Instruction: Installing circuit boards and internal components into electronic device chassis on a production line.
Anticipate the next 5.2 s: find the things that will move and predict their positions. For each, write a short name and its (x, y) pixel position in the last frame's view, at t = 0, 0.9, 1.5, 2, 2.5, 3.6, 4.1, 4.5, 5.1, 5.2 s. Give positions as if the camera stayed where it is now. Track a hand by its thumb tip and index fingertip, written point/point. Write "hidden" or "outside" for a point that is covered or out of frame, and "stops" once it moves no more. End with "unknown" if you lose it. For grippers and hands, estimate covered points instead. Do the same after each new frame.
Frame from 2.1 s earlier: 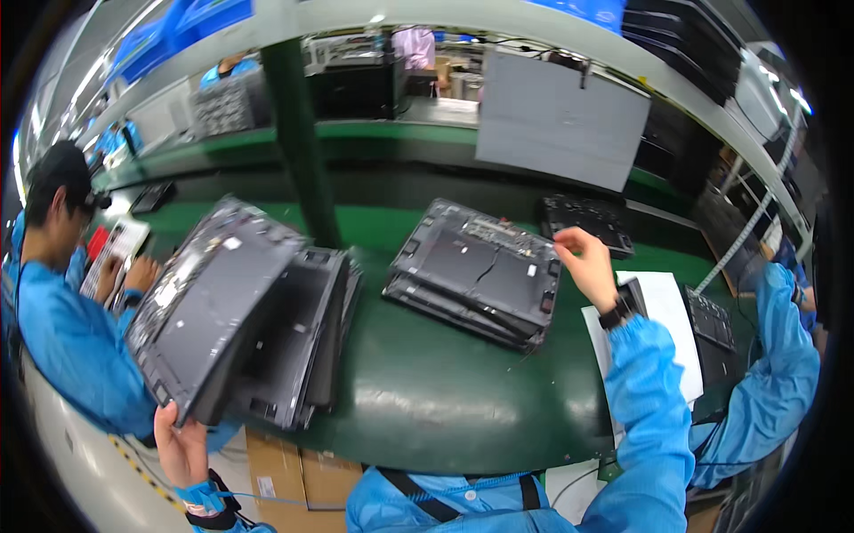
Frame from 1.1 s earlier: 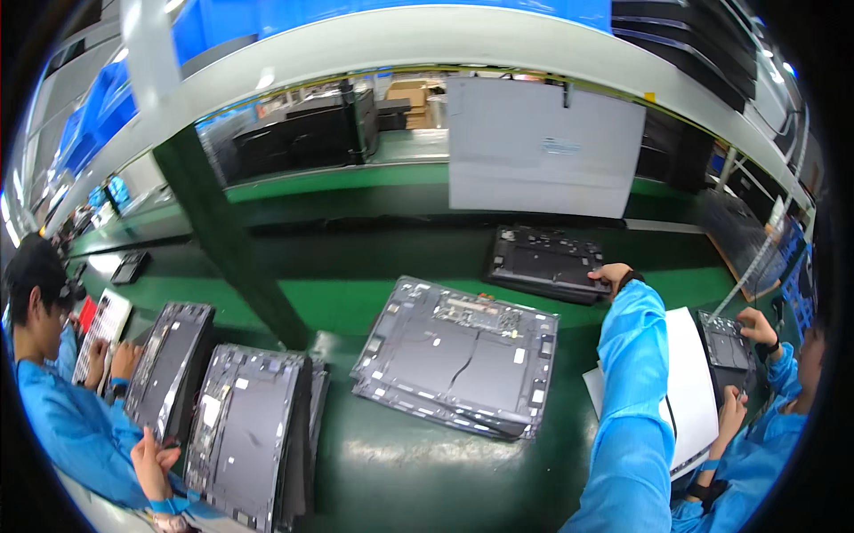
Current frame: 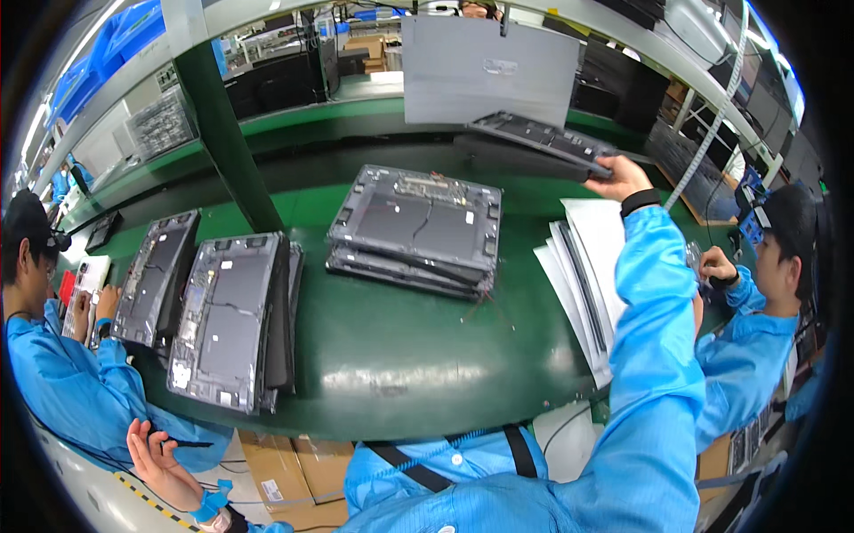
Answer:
gray device chassis: (544, 141) (545, 390) (485, 394) (451, 384) stops
circuit board: hidden (397, 337) (375, 329) (446, 370) (456, 370) (467, 374) (470, 380) (477, 382) (475, 390) (476, 391)
left hand: (132, 434)/(135, 417) (361, 338)/(403, 327) (378, 362)/(383, 326) (413, 386)/(448, 355) (448, 388)/(456, 348) (465, 370)/(463, 361) (468, 371)/(464, 357) (480, 371)/(464, 367) (473, 380)/(470, 369) (471, 380)/(468, 370)
right hand: (597, 156)/(591, 158) (640, 426)/(628, 408) (565, 414)/(555, 395) (534, 386)/(540, 359) (524, 375)/(527, 366) (509, 377)/(513, 367) stops

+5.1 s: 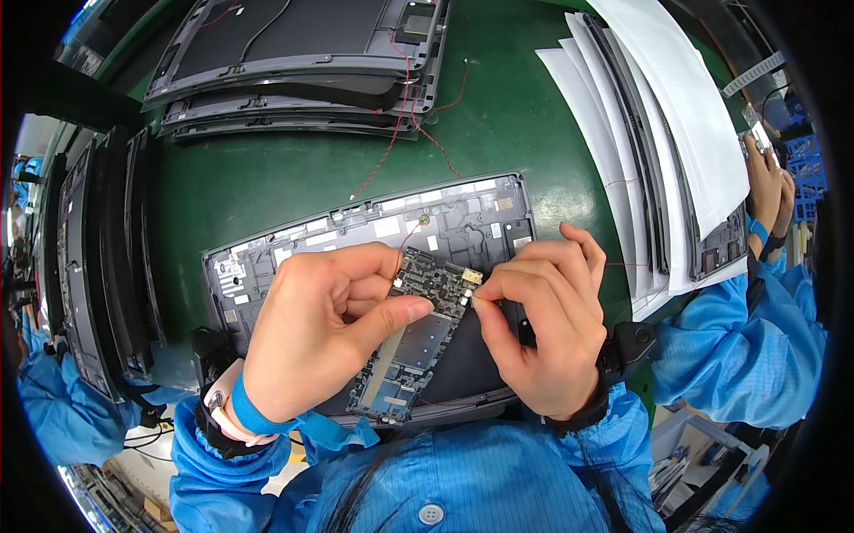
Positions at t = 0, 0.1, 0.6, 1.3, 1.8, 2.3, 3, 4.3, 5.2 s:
circuit board: (411, 333) (414, 332) (393, 283) (404, 286) (404, 279) (408, 276) (406, 280) (419, 302) (419, 310)
left hand: (406, 312)/(403, 286) (404, 311)/(401, 287) (388, 267)/(385, 231) (401, 300)/(419, 290) (414, 316)/(417, 299) (406, 314)/(410, 297) (412, 313)/(409, 297) (404, 307)/(398, 284) (395, 315)/(413, 209)
right hand: (489, 297)/(494, 292) (488, 299)/(494, 290) (448, 407)/(452, 394) (468, 312)/(472, 306) (459, 313)/(460, 305) (454, 315)/(459, 305) (451, 310)/(451, 301) (480, 308)/(485, 300) (480, 300)/(487, 290)

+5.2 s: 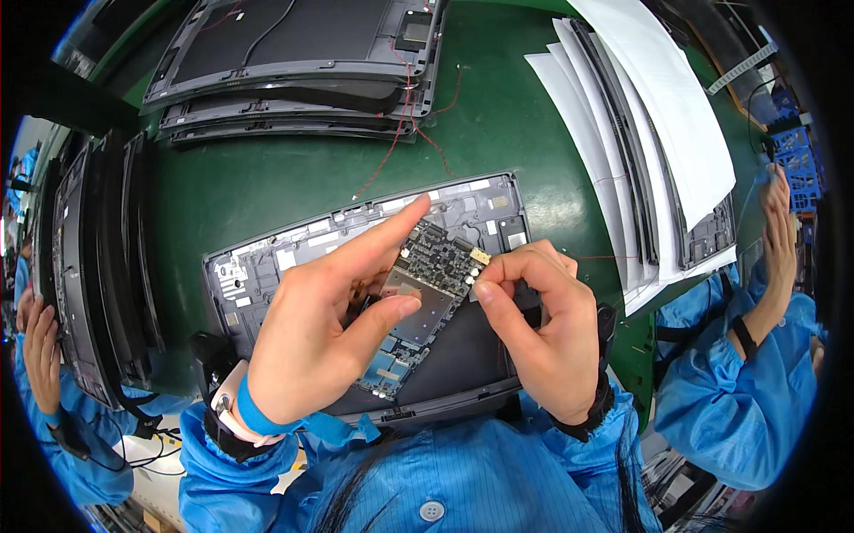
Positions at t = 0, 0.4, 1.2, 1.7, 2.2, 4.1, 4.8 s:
gray device chassis: (374, 301) (374, 301) (374, 301) (374, 301) (362, 317) (63, 290) (60, 266)
circuit board: (419, 306) (419, 308) (387, 241) (302, 272) (300, 269) (46, 305) (42, 282)
gray device chassis: (296, 37) (296, 37) (296, 37) (296, 37) (296, 37) (301, 8) (429, 349)
circuit board: hidden hidden hidden outside outside outside (446, 273)
left hand: (396, 312)/(411, 209) (389, 311)/(406, 217) (380, 236)/(389, 196) (244, 338)/(222, 263) (241, 407)/(221, 376) (106, 385)/(129, 389) (95, 398)/(130, 392)
right hand: (478, 294)/(484, 285) (477, 295)/(486, 288) (473, 296)/(469, 281) (345, 264)/(314, 247) (329, 290)/(289, 266) outside (607, 298)/(592, 265)

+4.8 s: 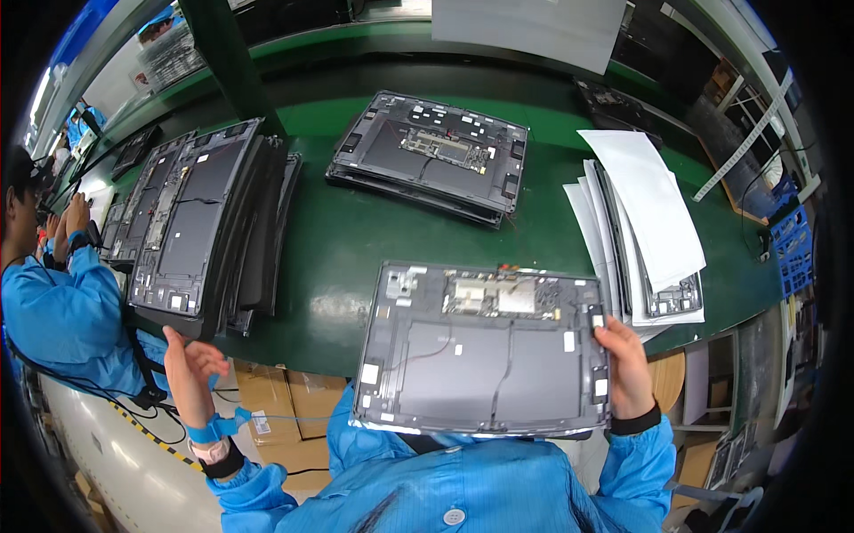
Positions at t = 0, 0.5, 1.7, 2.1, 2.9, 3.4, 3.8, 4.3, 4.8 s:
gray device chassis: (483, 349) (437, 324) stops
circuit board: (504, 296) (440, 278) (443, 277) (443, 277) (456, 275) (459, 284) (466, 298) (472, 309) (472, 311)
left hand: (160, 327)/(198, 341) (183, 329)/(214, 358) (490, 333)/(491, 319) (494, 317)/(493, 310) (448, 296)/(457, 257) (445, 292)/(450, 270) (462, 289)/(455, 265) (466, 304)/(464, 282) (467, 307)/(463, 284)
right hand: (595, 329)/(587, 313) (541, 292)/(545, 263) (515, 332)/(515, 317) (502, 324)/(508, 297) (509, 304)/(512, 296) (511, 304)/(514, 296) (511, 304)/(516, 295) (506, 304)/(513, 294) (504, 306)/(511, 294)

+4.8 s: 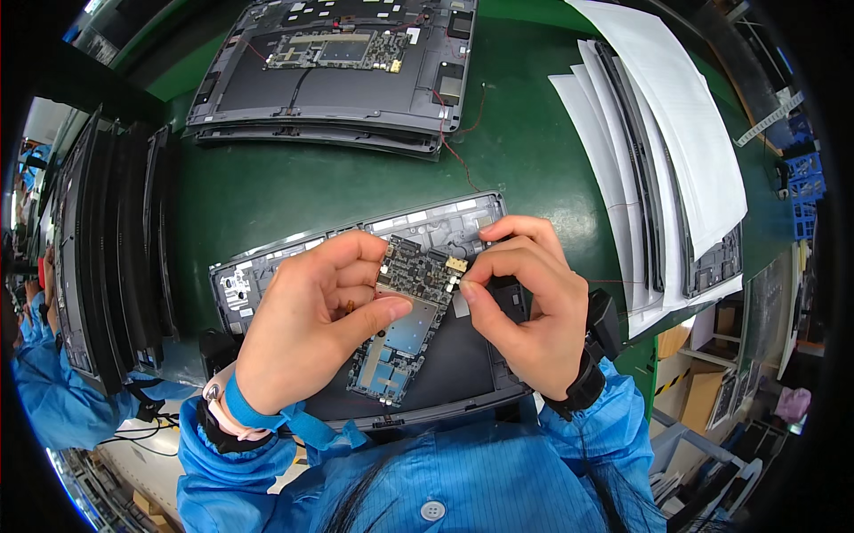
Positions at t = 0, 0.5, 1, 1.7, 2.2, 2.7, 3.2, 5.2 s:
circuit board: (406, 320) (405, 313) (401, 316) (387, 305) (382, 310) (377, 299) (382, 296) (402, 312)
left hand: (403, 307)/(394, 265) (399, 306)/(396, 259) (391, 309)/(390, 252) (384, 286)/(392, 217) (375, 284)/(384, 228) (385, 305)/(387, 287) (391, 322)/(399, 316) (375, 312)/(391, 222)
right hand: (467, 292)/(475, 278) (465, 294)/(473, 280) (464, 291)/(471, 280) (525, 451)/(509, 447) (530, 431)/(505, 430) (494, 412)/(473, 390) (448, 332)/(438, 316) (460, 297)/(463, 288)

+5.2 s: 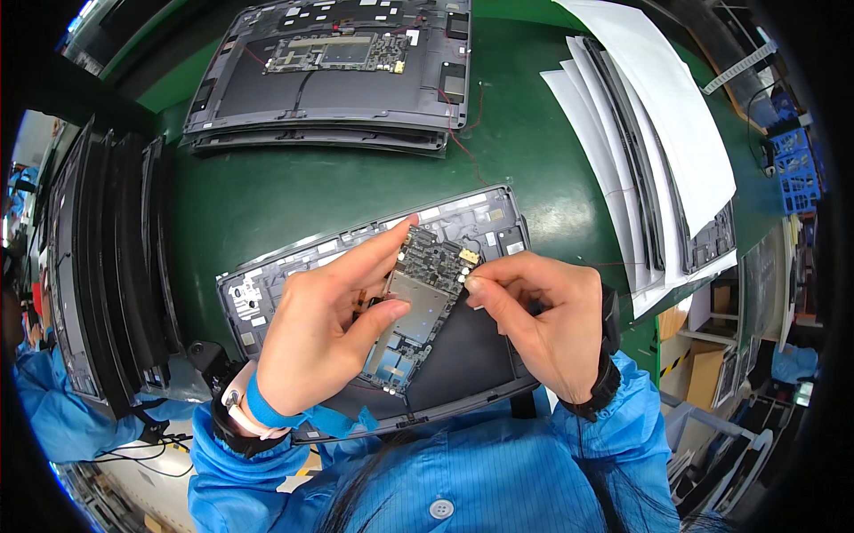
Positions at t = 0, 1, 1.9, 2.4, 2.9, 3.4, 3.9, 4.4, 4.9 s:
gray device chassis: (380, 314) (380, 314) (380, 314) (380, 314) (391, 318) (404, 312) (128, 305) (54, 303) (77, 278)
circuit board: (419, 306) (407, 294) (415, 286) (407, 287) (363, 265) (390, 271) (42, 267) (30, 321) (54, 293)
left hand: (390, 311)/(401, 219) (333, 362)/(353, 312) (345, 350)/(369, 305) (339, 336)/(358, 298) (292, 299)/(291, 264) (295, 370)/(255, 321) (114, 494)/(84, 397) (66, 378)/(60, 368) (81, 341)/(91, 348)
right hand: (473, 288)/(475, 279) (458, 238)/(452, 247) (462, 231)/(463, 248) (450, 230)/(458, 253) (527, 247)/(528, 210) (537, 262)/(515, 253) unknown

